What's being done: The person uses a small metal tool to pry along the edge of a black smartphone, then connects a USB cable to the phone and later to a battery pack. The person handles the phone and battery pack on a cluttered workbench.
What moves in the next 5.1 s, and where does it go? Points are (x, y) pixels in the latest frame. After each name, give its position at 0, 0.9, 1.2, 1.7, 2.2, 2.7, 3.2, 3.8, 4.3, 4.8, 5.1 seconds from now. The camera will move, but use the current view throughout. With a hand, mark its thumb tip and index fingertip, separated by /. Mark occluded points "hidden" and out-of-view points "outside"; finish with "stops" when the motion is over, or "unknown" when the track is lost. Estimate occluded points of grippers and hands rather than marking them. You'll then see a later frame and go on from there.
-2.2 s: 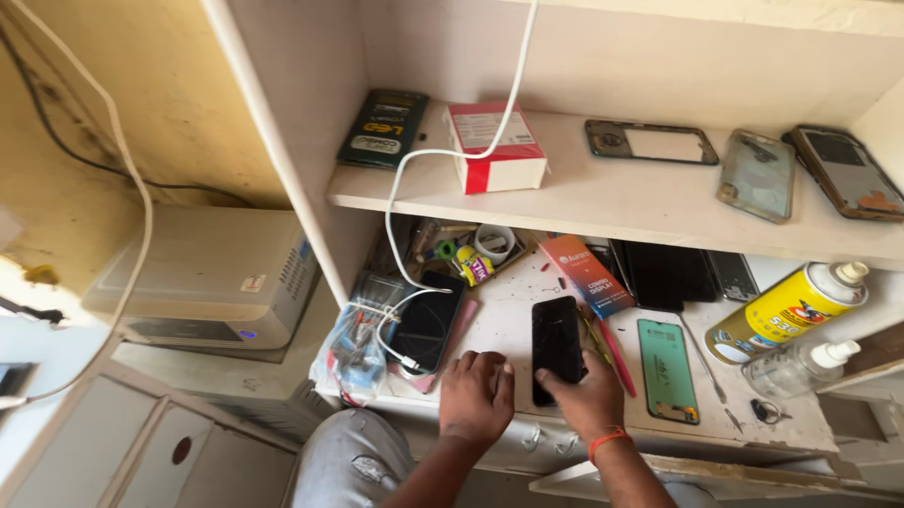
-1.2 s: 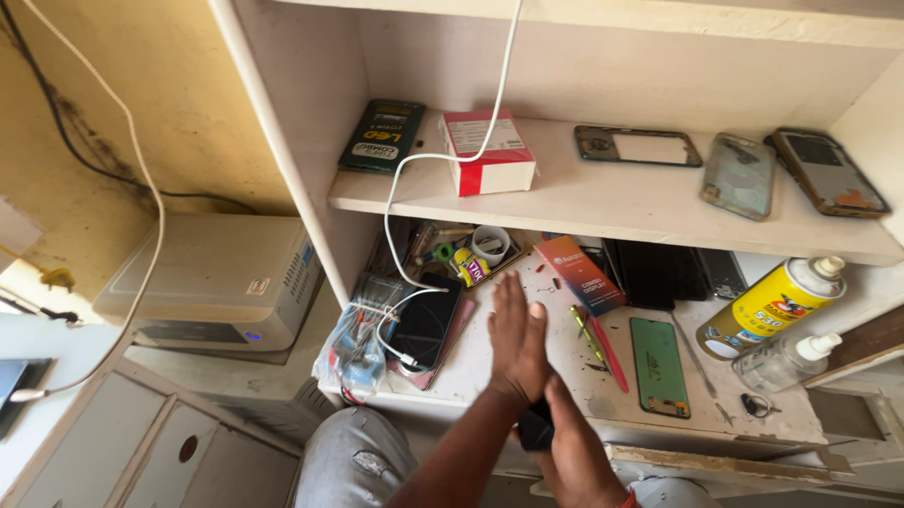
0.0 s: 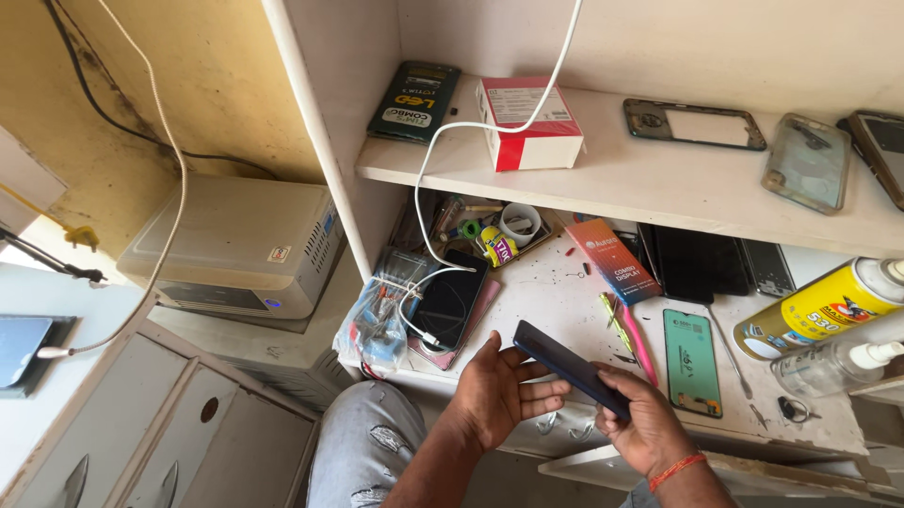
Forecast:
black smartphone with cracked screen: (569, 368) (582, 360) (570, 362) (564, 385) (580, 391) (591, 394) (601, 405) (598, 458) (595, 461) (580, 457) (615, 440)
metal SIM ejector pin: (572, 277) (572, 277) (572, 277) (572, 277) (572, 277) (572, 277) (572, 277) (603, 336) (608, 373) (615, 421) (621, 456)
left hand: (492, 332)/(548, 349) (580, 403)/(580, 365) (531, 384)/(526, 362) (528, 402)/(525, 382) (533, 391)/(528, 389) (556, 414)/(546, 395) (561, 423)/(550, 403) (538, 478)/(539, 440) (538, 483)/(534, 448) (574, 482)/(540, 451) (582, 468)/(552, 440)
right hand: (607, 372)/(594, 368) (603, 373)/(598, 345) (603, 368)/(607, 346) (604, 386)/(608, 367) (605, 395)/(617, 376) (639, 401)/(650, 369) (636, 327)/(635, 320) (615, 339)/(613, 337) (616, 353)/(618, 347) (606, 435)/(620, 439) (622, 473)/(616, 446)

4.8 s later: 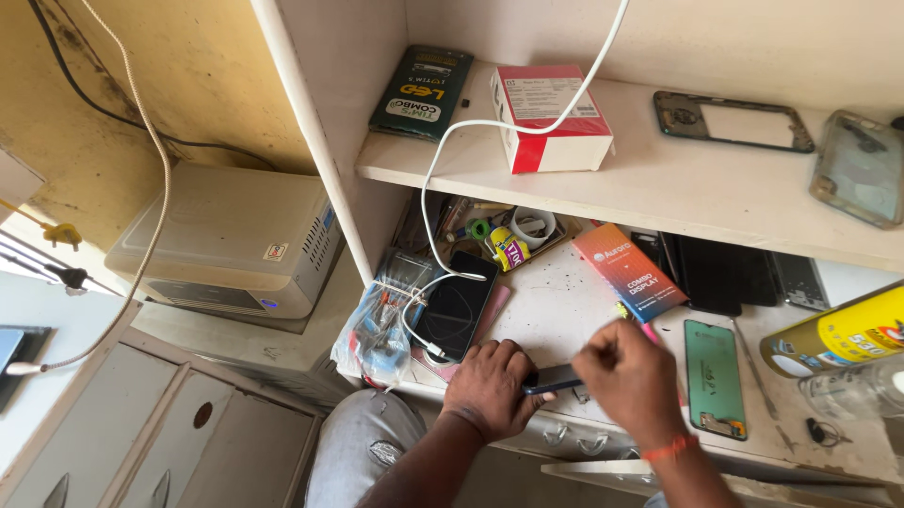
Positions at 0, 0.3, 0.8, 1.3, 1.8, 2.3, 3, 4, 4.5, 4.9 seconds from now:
black smartphone with cracked screen: (559, 378) (591, 363) (586, 348) (586, 339) (588, 334) (590, 326) (590, 314) (566, 312) (566, 309) (573, 294)
metal SIM ejector pin: (592, 341) (594, 367) (581, 365) (564, 351) (566, 343) (553, 332) (557, 317) (555, 263) (554, 238) (554, 238)
left hand: (553, 398)/(524, 375) (561, 387)/(535, 366) (558, 372)/(523, 353) (558, 363)/(524, 344) (556, 358)/(521, 338) (551, 348)/(523, 332) (550, 336)/(526, 322) (562, 328)/(530, 314) (559, 326)/(528, 310) (550, 321)/(524, 304)
right hand: (583, 355)/(595, 357) (596, 389)/(592, 367) (587, 377)/(588, 360) (574, 363)/(579, 349) (575, 358)/(578, 341) (560, 344)/(562, 334) (559, 331)/(561, 318) (573, 276)/(575, 268) (581, 289)/(580, 278) (564, 315)/(559, 300)

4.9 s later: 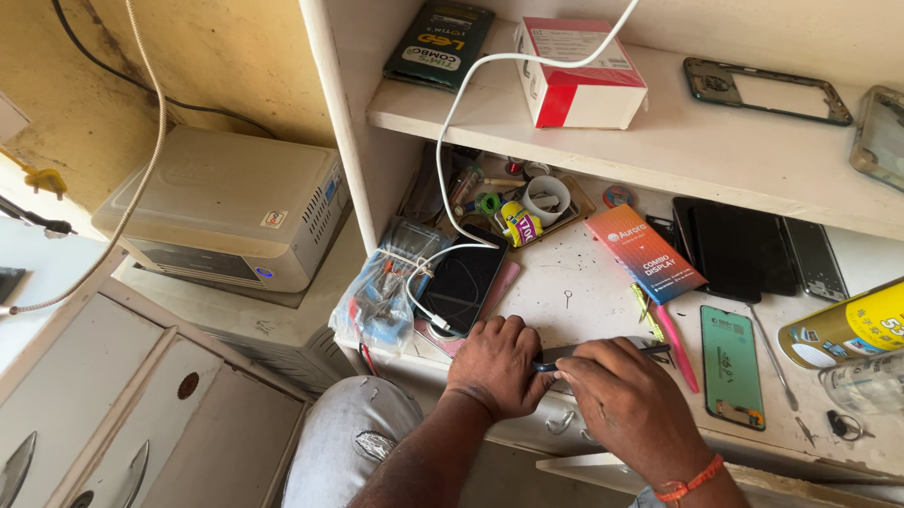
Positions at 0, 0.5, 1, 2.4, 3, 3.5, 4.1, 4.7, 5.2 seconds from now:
black smartphone with cracked screen: (582, 351) (546, 358) (544, 362) (544, 367) (593, 346) (590, 340) (587, 343) (594, 341) (582, 330)
left hand: (553, 376)/(526, 352) (550, 377)/(523, 350) (551, 377)/(525, 346) (542, 375)/(523, 346) (536, 369)/(536, 335) (537, 365)/(544, 325) (535, 370)/(558, 324) (536, 370)/(553, 319) (536, 369)/(562, 324)
right hand: (570, 381)/(566, 364) (562, 377)/(566, 366) (553, 383)/(568, 366) (566, 384)/(564, 371) (582, 392)/(594, 384) (565, 379)/(554, 383) (561, 376)/(559, 382) (576, 377)/(577, 378) (569, 376)/(576, 371)

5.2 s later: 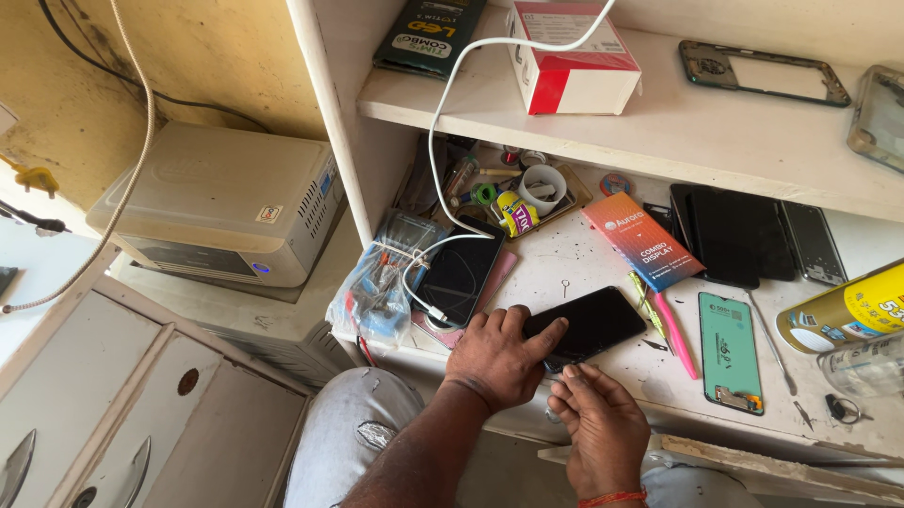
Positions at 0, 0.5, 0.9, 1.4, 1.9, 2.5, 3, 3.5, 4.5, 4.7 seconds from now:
black smartphone with cracked screen: (585, 326) (581, 326) (580, 326) (582, 325) (569, 336) (579, 328) (581, 323) (574, 339) (588, 341) (589, 340)
SIM card tray: (568, 367) (565, 371) (569, 375) (593, 377) (560, 282) (541, 288) stops
left hand: (539, 366)/(564, 321) (533, 365)/(561, 322) (532, 364)/(559, 320) (533, 365)/(559, 321) (536, 368)/(560, 323) (538, 364)/(557, 320) (545, 347)/(527, 327) (544, 353)/(525, 328) (535, 355)/(529, 328) (536, 352)/(527, 328)
right hand: (572, 373)/(579, 367) (574, 377)/(575, 369) (579, 382)/(575, 369) (608, 385)/(602, 372) (574, 289)/(575, 281) (632, 305)/(626, 282) (621, 324)/(628, 299) (575, 359)/(597, 348) (551, 350)/(556, 343) (551, 348)/(555, 342)

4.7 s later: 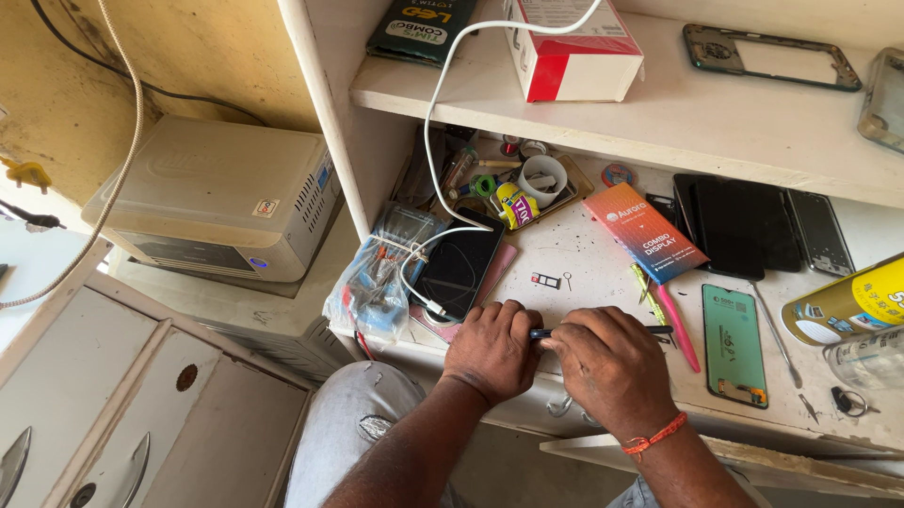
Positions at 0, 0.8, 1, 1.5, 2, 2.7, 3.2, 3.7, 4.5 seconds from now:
black smartphone with cracked screen: (593, 333) (592, 329) (593, 328) (591, 322) (597, 327) (575, 355) (561, 346) (594, 325) (96, 180)
left hand: (539, 346)/(530, 322) (538, 340)/(525, 322) (539, 340)/(526, 323) (530, 339)/(523, 320) (548, 340)/(530, 320) (531, 354)/(524, 321) (547, 357)/(524, 330) (549, 335)/(547, 336) outside/(158, 179)
right hand: (555, 342)/(559, 336) (549, 336)/(570, 331) (545, 336)/(568, 329) (546, 333)/(555, 326) (627, 333)/(643, 313) (566, 377)/(598, 331) (572, 368)/(580, 333) (603, 359)/(606, 346) (322, 323)/(308, 302)

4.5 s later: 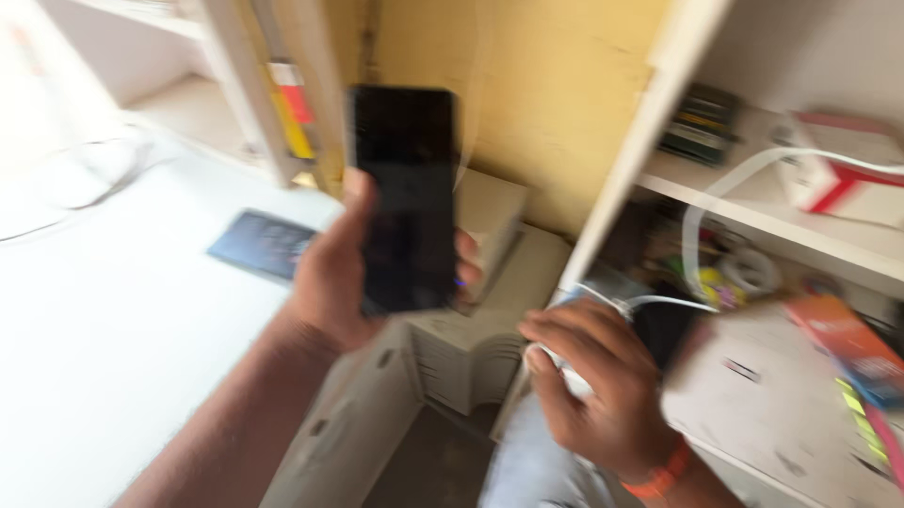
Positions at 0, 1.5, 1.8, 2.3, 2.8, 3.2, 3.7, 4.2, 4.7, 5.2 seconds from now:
black smartphone with cracked screen: (405, 200) (325, 202) (322, 209) (318, 207) (327, 202) (332, 202) (348, 200) (345, 228) stops
beige USB charging cable: (469, 127) (524, 128) (483, 90) (485, 123) (506, 149) (503, 143) (519, 146) (529, 114) (542, 102) (549, 96)
left hand: (352, 186)/(440, 208) (247, 201)/(333, 159) (253, 196)/(348, 172) (248, 198)/(353, 177) (248, 208)/(350, 169) (257, 211)/(362, 176) (281, 198)/(360, 160) (230, 215)/(343, 174) (225, 214)/(347, 179) (221, 214)/(348, 177)
right hand: (533, 352)/(530, 331) (432, 266)/(439, 259) (389, 277)/(393, 254) (374, 276)/(381, 260) (388, 279)/(397, 265) (388, 279)/(392, 266) (404, 281)/(413, 267) (424, 297)/(435, 279) (423, 296)/(436, 279) (430, 300)/(440, 292)

